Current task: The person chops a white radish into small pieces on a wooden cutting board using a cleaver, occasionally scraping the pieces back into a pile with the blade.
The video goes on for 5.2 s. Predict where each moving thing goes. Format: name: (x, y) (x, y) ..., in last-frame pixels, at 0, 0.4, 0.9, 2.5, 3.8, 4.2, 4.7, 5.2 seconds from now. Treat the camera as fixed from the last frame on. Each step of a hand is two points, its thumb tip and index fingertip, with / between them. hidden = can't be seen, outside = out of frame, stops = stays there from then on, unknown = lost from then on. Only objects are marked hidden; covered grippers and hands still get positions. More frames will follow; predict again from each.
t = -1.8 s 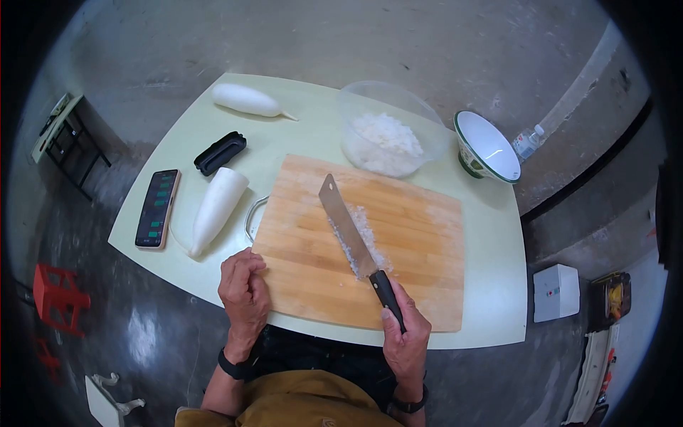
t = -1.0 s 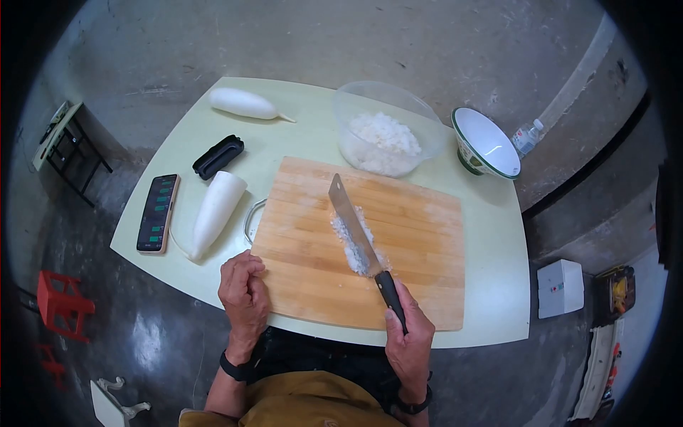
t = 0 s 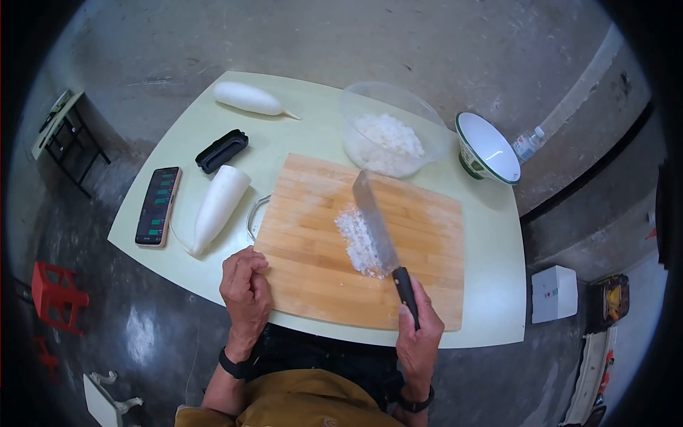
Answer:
steel cleaver with black handle: (382, 238) (387, 233) (384, 236) (374, 240) (371, 239) (378, 236) (389, 235) (399, 236)

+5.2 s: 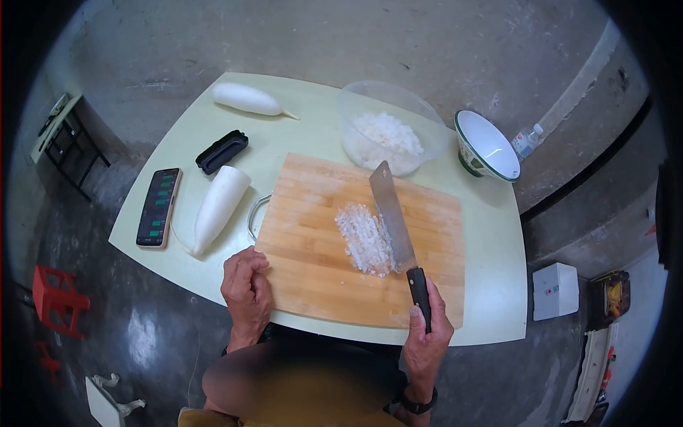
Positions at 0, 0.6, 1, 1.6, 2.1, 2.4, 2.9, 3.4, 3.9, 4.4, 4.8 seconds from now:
steel cleaver with black handle: (399, 234) (383, 240) (385, 234) (380, 240) (373, 243) (380, 241) (371, 242) (390, 235) (393, 240) (387, 240) (391, 234)
right hand: (412, 306)/(425, 279) (407, 309)/(420, 281) (403, 309)/(416, 280) (406, 308)/(416, 280) (401, 312)/(412, 283) (402, 312)/(413, 283) (396, 312)/(407, 284) (407, 312)/(419, 283) stops

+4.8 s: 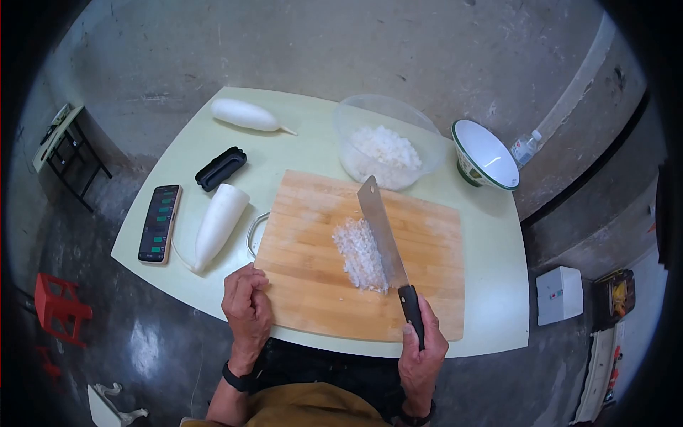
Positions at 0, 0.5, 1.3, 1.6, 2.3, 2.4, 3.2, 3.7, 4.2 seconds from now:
steel cleaver with black handle: (388, 250) (398, 249) (408, 251) (401, 255) (392, 250) (390, 253) (383, 254) (379, 255) (378, 259)
right hand: (404, 325)/(417, 296) (412, 322)/(425, 295) (422, 322)/(434, 295) (416, 322)/(428, 296) (404, 324)/(418, 296) (407, 321)/(420, 294) unknown

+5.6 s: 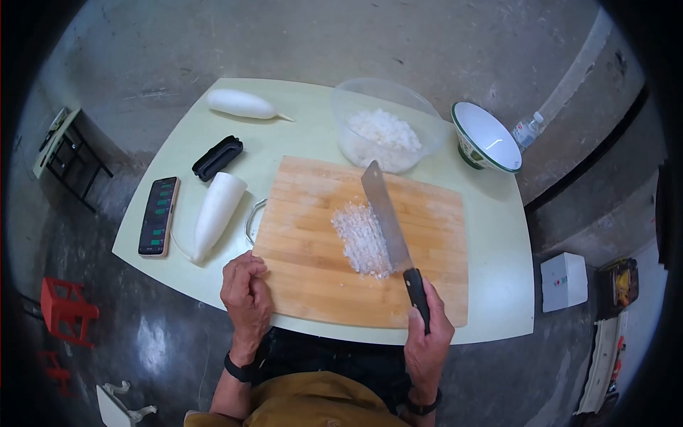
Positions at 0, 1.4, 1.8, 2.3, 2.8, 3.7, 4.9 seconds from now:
steel cleaver with black handle: (393, 235) (394, 258) (398, 253) (406, 242) (395, 271) (388, 235) (447, 226)
small pile of chopped white radish: (362, 240) (360, 246) (357, 244) (363, 241) (363, 234) (359, 222) (363, 226)
right hand: (412, 309)/(424, 281) (429, 320)/(436, 290) (434, 317)/(440, 291) (446, 303)/(454, 284) (450, 295)/(448, 277) (438, 244)/(434, 229) (466, 276)/(471, 261)

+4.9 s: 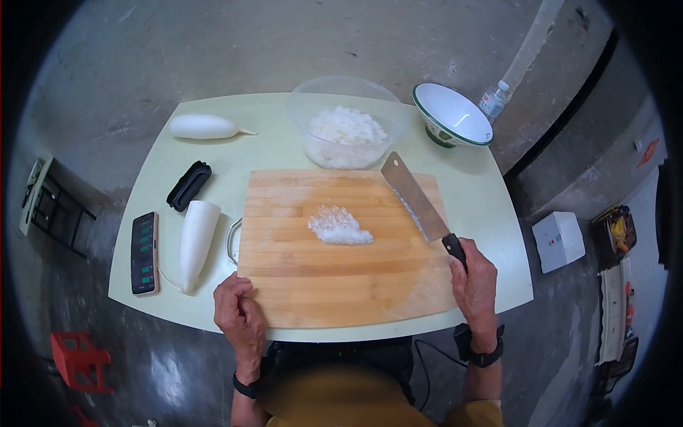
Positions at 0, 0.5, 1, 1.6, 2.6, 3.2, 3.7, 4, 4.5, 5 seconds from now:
steel cleaver with black handle: (424, 212) (360, 228) (360, 218) (363, 227) (360, 232) (363, 228) (362, 225) (364, 226) (391, 217) (410, 201)
right hand: (452, 259)/(454, 243) (396, 279)/(400, 257) (405, 257)/(404, 236) (409, 276)/(410, 252) (403, 276)/(406, 251) (403, 276)/(405, 252) (402, 273)/(403, 250) (402, 273)/(406, 249) (427, 266)/(429, 242) (442, 243)/(443, 219)

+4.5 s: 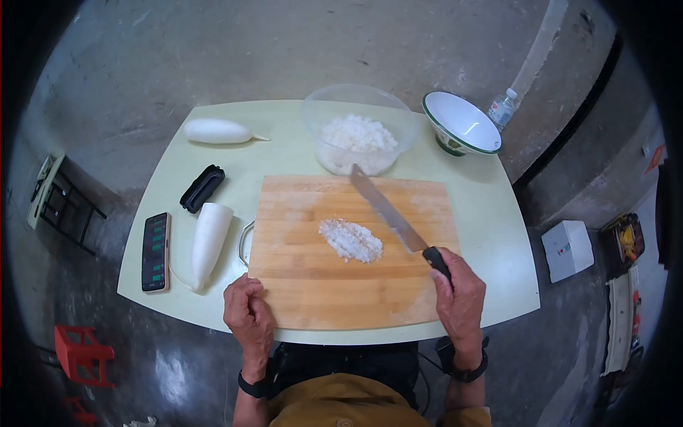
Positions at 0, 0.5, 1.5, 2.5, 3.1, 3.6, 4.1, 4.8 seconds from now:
steel cleaver with black handle: (399, 223) (418, 208) (374, 240) (418, 245) (388, 241) (347, 246) (361, 236) (361, 240)
right hand: (433, 272)/(436, 248) (449, 250)/(450, 226) (407, 292)/(412, 266) (437, 298)/(443, 277) (411, 297)/(419, 272) (380, 297)/(382, 274) (390, 292)/(396, 265) (393, 290)/(396, 266)

